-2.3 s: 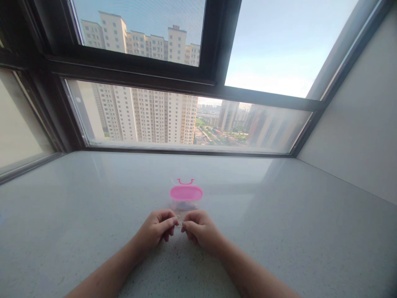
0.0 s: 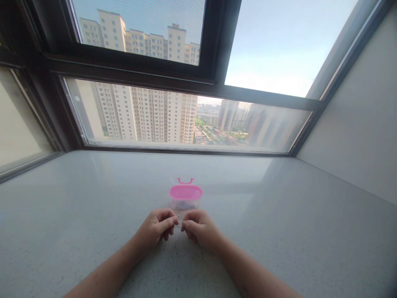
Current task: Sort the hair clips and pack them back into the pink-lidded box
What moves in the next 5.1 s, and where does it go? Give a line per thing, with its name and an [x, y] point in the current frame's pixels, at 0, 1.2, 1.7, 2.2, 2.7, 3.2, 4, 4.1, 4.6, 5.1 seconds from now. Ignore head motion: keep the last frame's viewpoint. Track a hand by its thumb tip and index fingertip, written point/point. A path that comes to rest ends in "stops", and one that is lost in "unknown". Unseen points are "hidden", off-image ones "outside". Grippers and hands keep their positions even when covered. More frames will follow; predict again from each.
small ring-shaped hair clip: [182, 223] [182, 223] [182, 222] [182, 223] [182, 223] [182, 223] [182, 223] [182, 223] [191, 218] [193, 216]
right hand: [186, 225]/[184, 231] [186, 225]/[184, 231] [186, 225]/[184, 231] [186, 225]/[184, 231] [186, 226]/[184, 231] [185, 227]/[184, 231] [185, 226]/[184, 230] [185, 225]/[184, 230] [191, 219]/[189, 223] [191, 219]/[191, 222]

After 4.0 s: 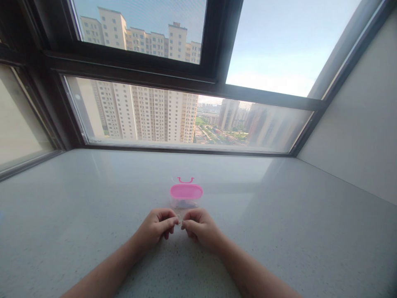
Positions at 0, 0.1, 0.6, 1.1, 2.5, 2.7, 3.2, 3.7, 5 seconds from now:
small ring-shaped hair clip: [178, 219] [178, 219] [173, 217] [174, 217] [182, 223] [182, 223] [172, 222] [170, 224] hidden
small ring-shaped hair clip: [182, 222] [182, 222] [192, 217] [193, 216] [184, 222] [184, 223] [190, 214] [188, 215] [184, 223]
left hand: [178, 219]/[177, 226] [178, 219]/[178, 226] [177, 214]/[179, 221] [177, 215]/[179, 221] [183, 226]/[179, 228] [184, 227]/[180, 227] [172, 222]/[171, 224] [169, 230]/[167, 231] [180, 224]/[187, 226]
right hand: [185, 225]/[184, 230] [185, 224]/[184, 230] [191, 218]/[189, 222] [191, 218]/[191, 221] [186, 225]/[184, 232] [185, 225]/[184, 232] [192, 216]/[189, 219] [191, 217]/[188, 220] [184, 226]/[182, 233]

